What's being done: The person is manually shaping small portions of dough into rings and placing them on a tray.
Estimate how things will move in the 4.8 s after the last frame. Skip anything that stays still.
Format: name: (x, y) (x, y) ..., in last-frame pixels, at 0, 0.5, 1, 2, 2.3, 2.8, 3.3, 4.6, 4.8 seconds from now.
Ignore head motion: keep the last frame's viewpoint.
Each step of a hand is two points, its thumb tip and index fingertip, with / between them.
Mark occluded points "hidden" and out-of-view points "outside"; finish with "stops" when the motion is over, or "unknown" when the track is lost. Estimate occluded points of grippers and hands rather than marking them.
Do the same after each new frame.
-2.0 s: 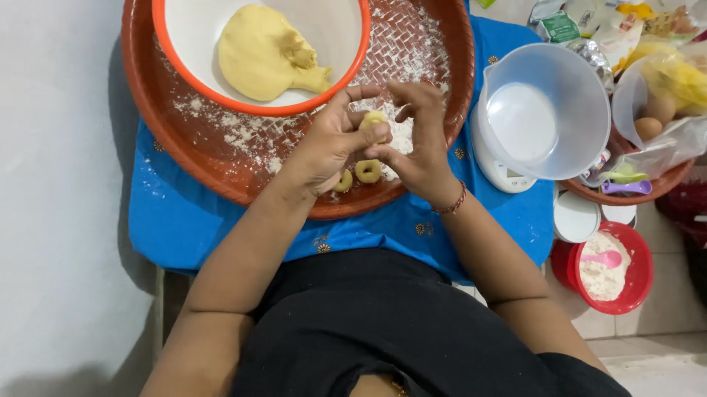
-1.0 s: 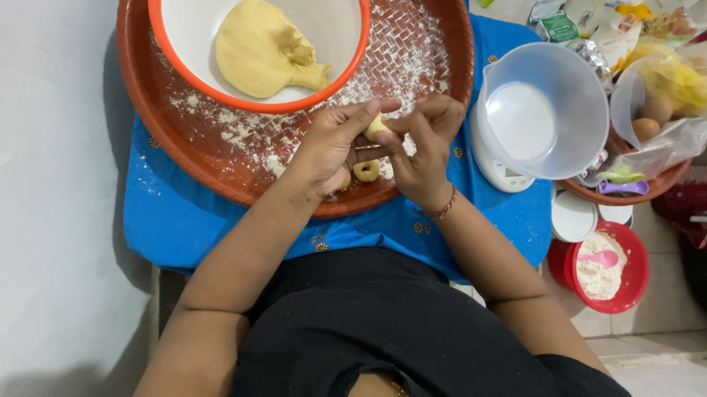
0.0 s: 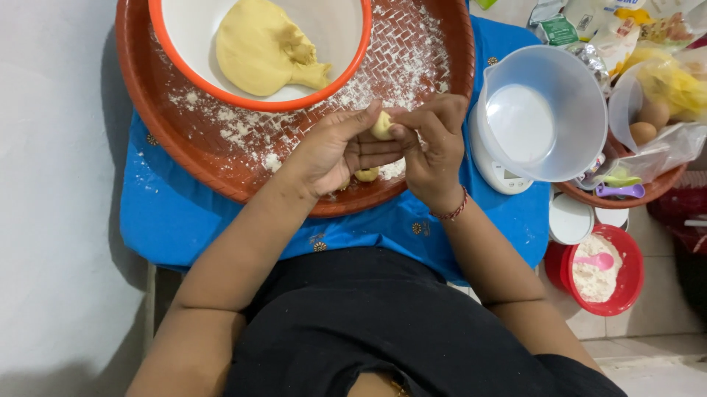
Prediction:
small piece of yellow dough: (382, 126) (394, 140) (384, 117) (401, 135) (385, 128) (383, 134) (379, 125) (377, 128) (389, 140)
left hand: (376, 103)/(401, 117) (389, 128)/(393, 98) (379, 104)/(400, 117) (396, 126)/(413, 132) (381, 107)/(404, 125) (392, 128)/(388, 93) (376, 102)/(396, 106) (389, 133)/(381, 86) (394, 131)/(387, 84)
right hand: (394, 122)/(393, 116) (380, 146)/(393, 122) (392, 120)/(393, 104) (424, 122)/(400, 119) (401, 122)/(398, 116) (390, 142)/(388, 111) (386, 127)/(393, 118) (379, 142)/(397, 96) (388, 145)/(390, 112)

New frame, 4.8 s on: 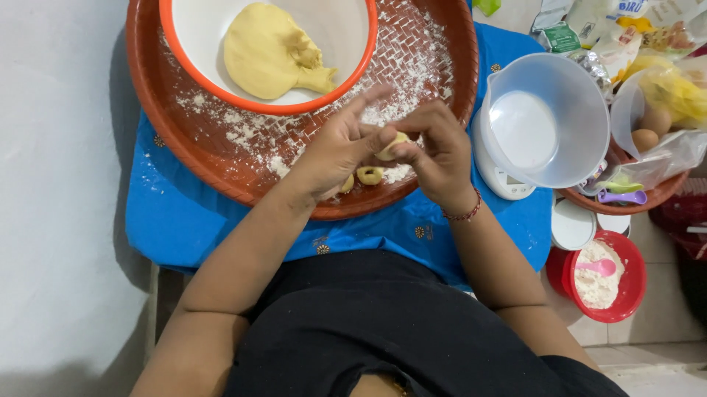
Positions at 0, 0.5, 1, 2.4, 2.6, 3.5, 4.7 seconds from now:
small piece of yellow dough: (392, 144) (386, 137) (401, 139) (381, 153) (380, 144) (403, 113) (395, 123)
left hand: (397, 136)/(391, 90) (387, 119)/(401, 114) (400, 135)/(411, 114) (417, 164)/(409, 148) (412, 152)/(407, 146) (390, 104)/(393, 62) (396, 125)/(395, 104)
right hand: (392, 149)/(393, 118) (397, 132)/(400, 127) (411, 131)/(406, 116) (382, 134)/(409, 101) (423, 119)/(423, 90) (407, 127)/(420, 122) (409, 122)/(413, 114)

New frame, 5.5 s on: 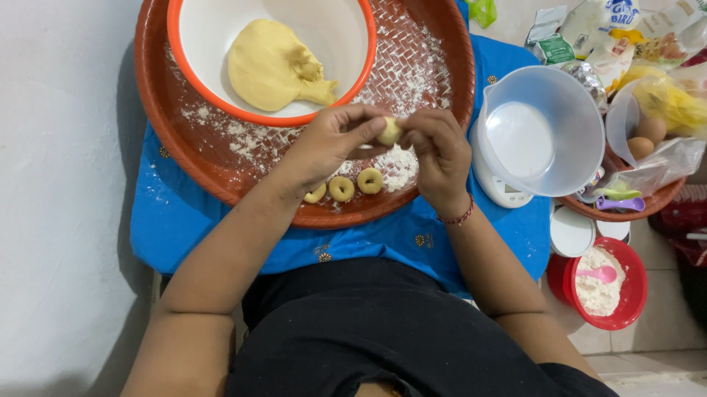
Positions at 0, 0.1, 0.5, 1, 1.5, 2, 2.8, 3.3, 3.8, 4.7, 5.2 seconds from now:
left hand: (384, 121)/(393, 117) (386, 118)/(391, 108) (396, 141)/(393, 119) (393, 130)/(396, 110) (385, 119)/(396, 117) (393, 123)/(393, 113) (387, 115)/(394, 108) (393, 120)/(403, 116) (393, 124)/(401, 121) (396, 136)/(394, 119) (397, 136)/(395, 115)
right hand: (415, 129)/(401, 120) (427, 123)/(417, 101) (410, 130)/(410, 128) (433, 128)/(423, 111) (426, 127)/(403, 110) (409, 131)/(411, 127) (433, 123)/(417, 102) (412, 130)/(413, 133) (407, 134)/(409, 127) (414, 129)/(411, 134) (415, 130)/(413, 120)

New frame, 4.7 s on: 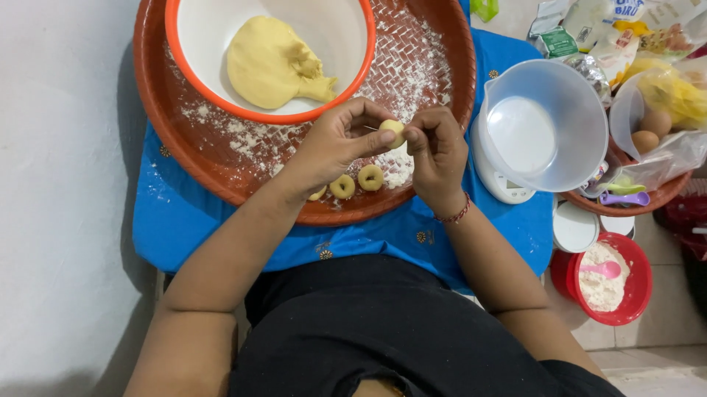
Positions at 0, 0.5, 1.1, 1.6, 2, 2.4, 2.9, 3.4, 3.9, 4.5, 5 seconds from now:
left hand: (395, 133)/(393, 116) (396, 133)/(394, 112) (387, 115)/(395, 106) (385, 117)/(395, 118) (392, 122)/(394, 113) (391, 123)/(401, 130) (394, 127)/(389, 117) (385, 112)/(393, 111) (393, 131)/(395, 111) (396, 140)/(401, 120) (353, 86)/(382, 101)
right hand: (413, 126)/(409, 130) (414, 127)/(411, 116) (433, 114)/(421, 102) (417, 120)/(404, 113) (401, 131)/(410, 119) (413, 128)/(411, 127) (399, 127)/(401, 121) (430, 117)/(417, 104) (413, 120)/(407, 123) (406, 123)/(412, 98) (390, 153)/(416, 115)

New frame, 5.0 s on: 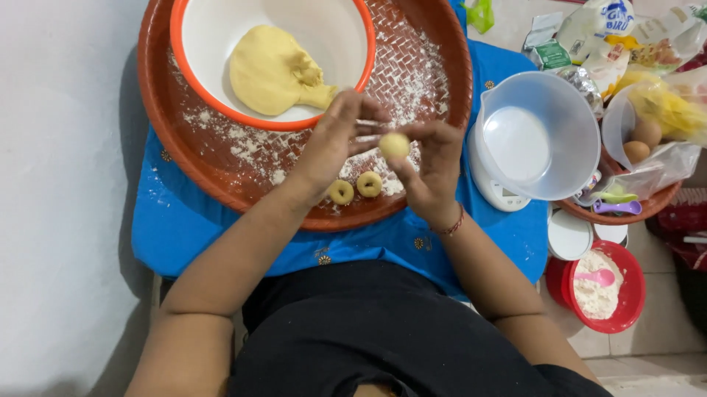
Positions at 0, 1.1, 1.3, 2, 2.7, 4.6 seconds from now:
left hand: (354, 96)/(382, 110) (321, 83)/(394, 61) (326, 82)/(403, 73) (357, 85)/(422, 85) (319, 86)/(397, 72) (327, 140)/(368, 103)
right hand: (389, 161)/(415, 125) (359, 166)/(351, 106) (373, 167)/(362, 105) (379, 157)/(373, 99) (361, 155)/(354, 118) (358, 169)/(343, 128)

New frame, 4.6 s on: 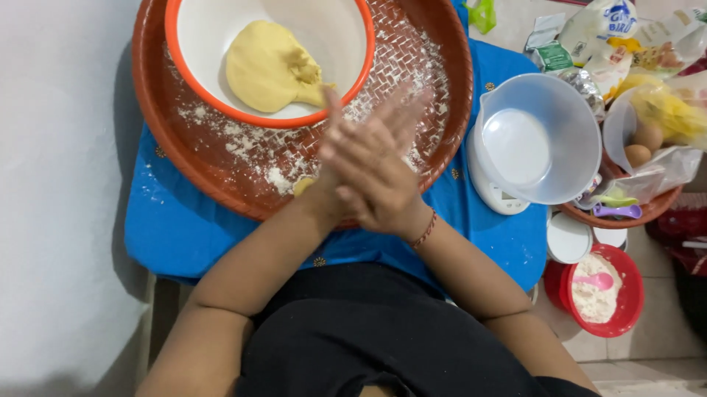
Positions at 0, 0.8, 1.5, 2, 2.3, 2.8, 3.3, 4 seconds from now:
small piece of yellow dough: hidden hidden hidden hidden (381, 166) (387, 192) (377, 173) (400, 126)
left hand: (325, 142)/(367, 107) (309, 84)/(401, 77) (338, 95)/(414, 90) (342, 134)/(377, 99) (336, 97)/(419, 100) (365, 119)/(438, 117) (325, 100)/(409, 88) (410, 151)/(405, 110)
right hand: (356, 173)/(341, 131) (352, 181)/(344, 138) (376, 151)/(367, 100) (382, 171)/(366, 99) (465, 144)/(441, 66) (414, 163)/(403, 76) (457, 110)/(428, 73) (397, 126)/(400, 124)

